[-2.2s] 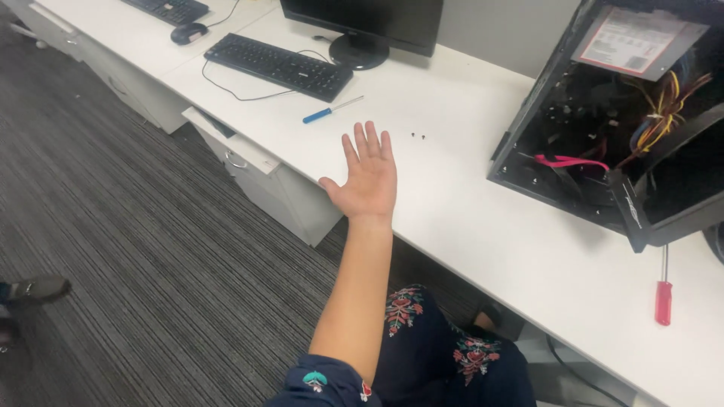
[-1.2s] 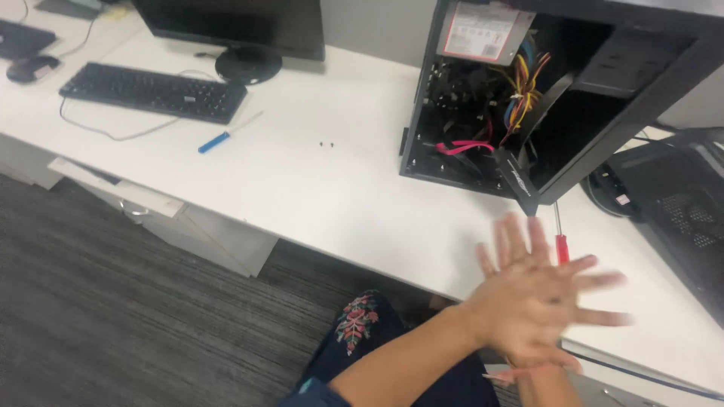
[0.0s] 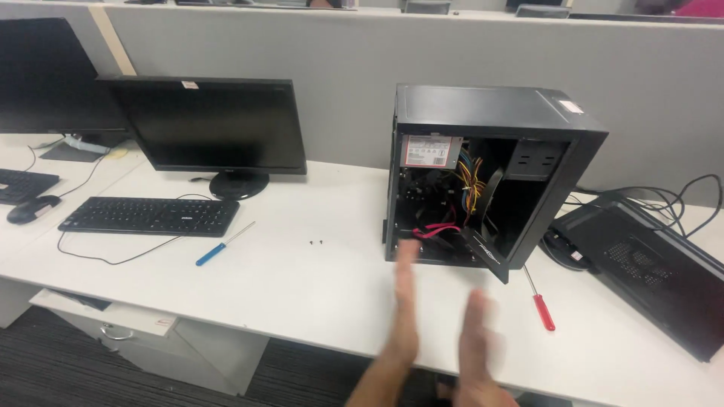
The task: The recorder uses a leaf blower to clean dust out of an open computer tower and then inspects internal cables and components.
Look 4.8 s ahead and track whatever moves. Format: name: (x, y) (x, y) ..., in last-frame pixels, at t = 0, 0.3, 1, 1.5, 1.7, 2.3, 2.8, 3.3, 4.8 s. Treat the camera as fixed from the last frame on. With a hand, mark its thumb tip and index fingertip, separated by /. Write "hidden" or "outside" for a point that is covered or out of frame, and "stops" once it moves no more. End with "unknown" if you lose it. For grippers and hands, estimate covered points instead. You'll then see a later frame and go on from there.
red-handled screwdriver: (539, 300) (539, 300) (539, 300) (539, 300) (539, 300) (539, 300) (539, 300) hidden (503, 257)
black SSD with white label: (486, 253) (486, 253) (486, 253) (486, 253) (486, 253) (486, 253) (486, 253) (487, 253) (486, 269)
left hand: (402, 290)/(404, 245) (394, 333)/(390, 302) (364, 360)/(378, 312) (354, 348)/(377, 315) (354, 347)/(377, 315) (353, 369)/(365, 335) (377, 326)/(349, 287) (387, 296)/(356, 259) (390, 307)/(369, 275)
right hand: (500, 394)/(499, 307) (469, 347)/(490, 307) (501, 387)/(523, 328) (543, 391)/(509, 340) (543, 391)/(512, 340) outside/(539, 381) (525, 379)/(542, 346) (505, 260)/(502, 258) (504, 277)/(508, 263)

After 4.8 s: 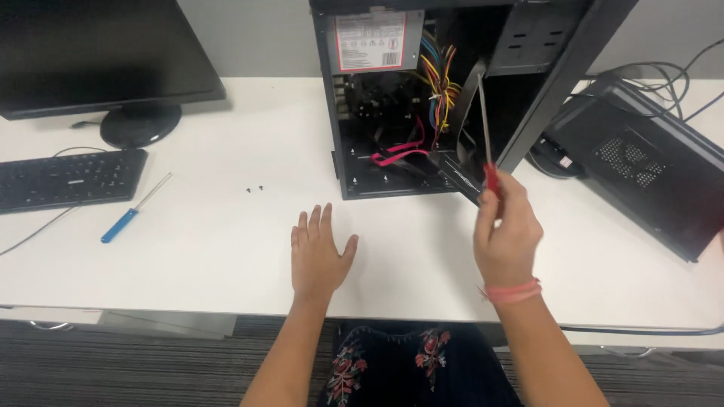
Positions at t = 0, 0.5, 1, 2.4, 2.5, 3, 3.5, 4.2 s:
red-handled screwdriver: (490, 165) (439, 158) (451, 129) (506, 123) (484, 132) (525, 142) (517, 147) (503, 227)
right hand: (493, 191)/(497, 173) (444, 177)/(446, 160) (467, 148)/(468, 132) (509, 144)/(508, 129) (503, 147)/(502, 135) (532, 163)/(532, 146) (521, 169)/(523, 153) (502, 241)/(505, 229)

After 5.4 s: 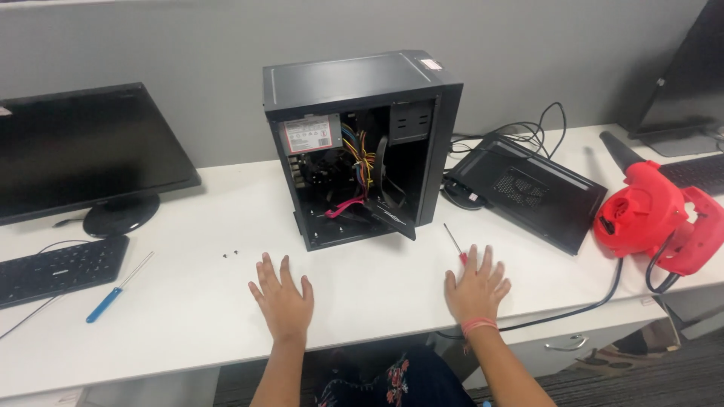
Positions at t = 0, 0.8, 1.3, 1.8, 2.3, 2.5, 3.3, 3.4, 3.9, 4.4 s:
red-handled screwdriver: (462, 253) (462, 253) (462, 253) (456, 265) (446, 265) (444, 267) (441, 267) (446, 264) (414, 273) (409, 243)
open black computer tower: (362, 150) (362, 150) (362, 150) (362, 150) (349, 175) (340, 169) stops
left hand: (304, 278)/(285, 257) (320, 281)/(310, 277) (329, 286)/(314, 261) (323, 277)/(308, 263) (331, 280)/(313, 274) (329, 276)/(312, 270) (323, 270)/(305, 265) stops
right hand: (449, 275)/(473, 248) (444, 277)/(458, 260) (461, 277)/(477, 258) (469, 274)/(466, 269) (467, 273)/(460, 269) (465, 274)/(459, 270) (464, 276)/(458, 269) (466, 276)/(462, 266) (440, 279)/(438, 265) (429, 251)/(432, 234)

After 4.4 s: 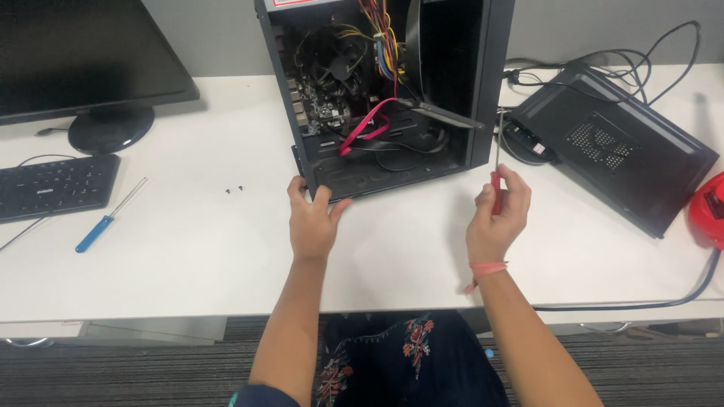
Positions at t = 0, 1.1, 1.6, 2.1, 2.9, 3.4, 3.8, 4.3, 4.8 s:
red-handled screwdriver: (497, 173) (417, 186) (464, 177) (366, 182) (422, 154) (447, 143) (389, 178) (427, 183) (400, 168)
open black computer tower: (387, 59) (390, 58) (387, 61) (380, 56) (380, 51) (369, 60) (378, 56) (374, 58) (382, 61)
right hand: (487, 191)/(496, 170) (420, 195)/(422, 178) (459, 173)/(460, 170) (364, 208)/(366, 201) (432, 175)/(431, 176) (449, 159)/(447, 153) (398, 194)/(396, 188) (436, 203)/(431, 196) (409, 193)/(393, 182)

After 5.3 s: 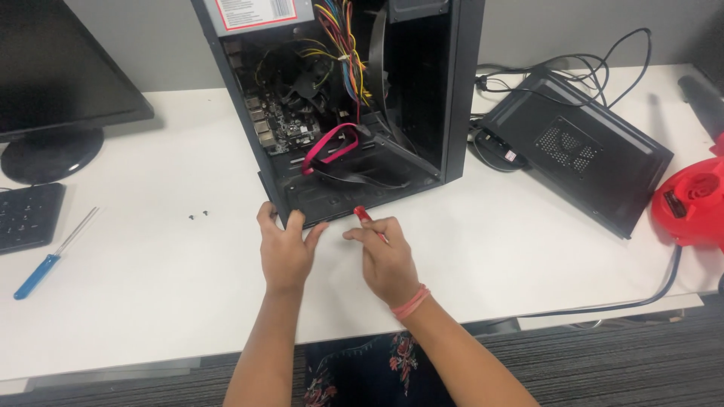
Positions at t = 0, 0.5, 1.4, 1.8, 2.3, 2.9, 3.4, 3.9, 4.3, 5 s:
red-handled screwdriver: (360, 211) (439, 187) (512, 203) (506, 194) (499, 200) stops
black SSD with white label: (407, 156) (407, 156) (407, 156) (407, 156) (407, 156) (375, 176) (352, 182) (298, 170) (250, 122) (270, 114)
open black computer tower: (348, 84) (359, 78) (375, 76) (378, 82) (388, 81) (372, 85) stops
left hand: (327, 226)/(302, 217) (326, 224)/(301, 216) (330, 226)/(311, 216) (330, 228)/(313, 219) (326, 229)/(309, 218) (336, 191)/(345, 183) (374, 198)/(371, 187) (344, 215)/(342, 209) (332, 197)/(330, 208) (341, 197)/(330, 208)
right hand: (367, 241)/(352, 235) (441, 233)/(433, 241) (513, 233)/(502, 225) (505, 218)/(497, 215) (496, 207)/(500, 196) (405, 207)/(397, 198) (384, 229)/(378, 211) (359, 175)/(360, 165) (359, 154)/(352, 156) (354, 156)/(345, 160)

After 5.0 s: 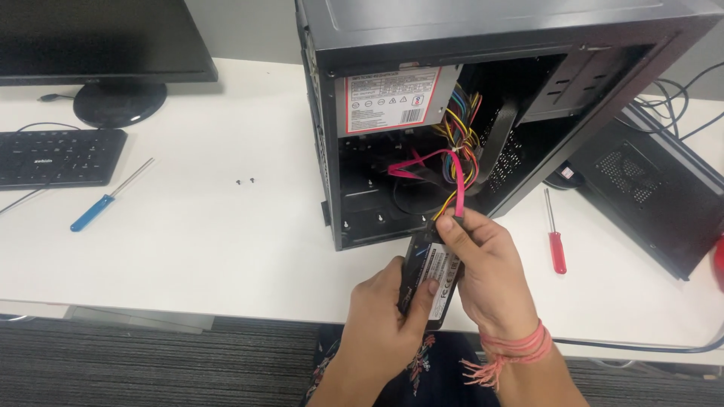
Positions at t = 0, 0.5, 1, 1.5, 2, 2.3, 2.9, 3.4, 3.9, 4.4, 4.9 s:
black SSD with white label: (431, 279) (435, 276) (443, 300) (472, 264) (653, 274) (631, 212) (639, 193) (647, 145) (615, 118) hidden hidden
left hand: (434, 280)/(416, 284) (435, 273)/(424, 268) (446, 281)/(435, 276) (458, 244)/(455, 224) (558, 291)/(517, 224) (544, 242)/(509, 250) (561, 236)/(525, 257) (588, 155)/(558, 184) (613, 126)/(573, 132) (611, 132)/(618, 120) (623, 136)/(604, 83)
right hand: (448, 221)/(434, 220) (455, 217)/(438, 208) (485, 220)/(475, 237) (477, 282)/(466, 253) (657, 204)/(655, 175) (631, 166)/(690, 113) (560, 241)/(607, 160) (591, 219)/(610, 167) (584, 224)/(617, 177) (529, 317)/(535, 285) (528, 310)/(533, 284)

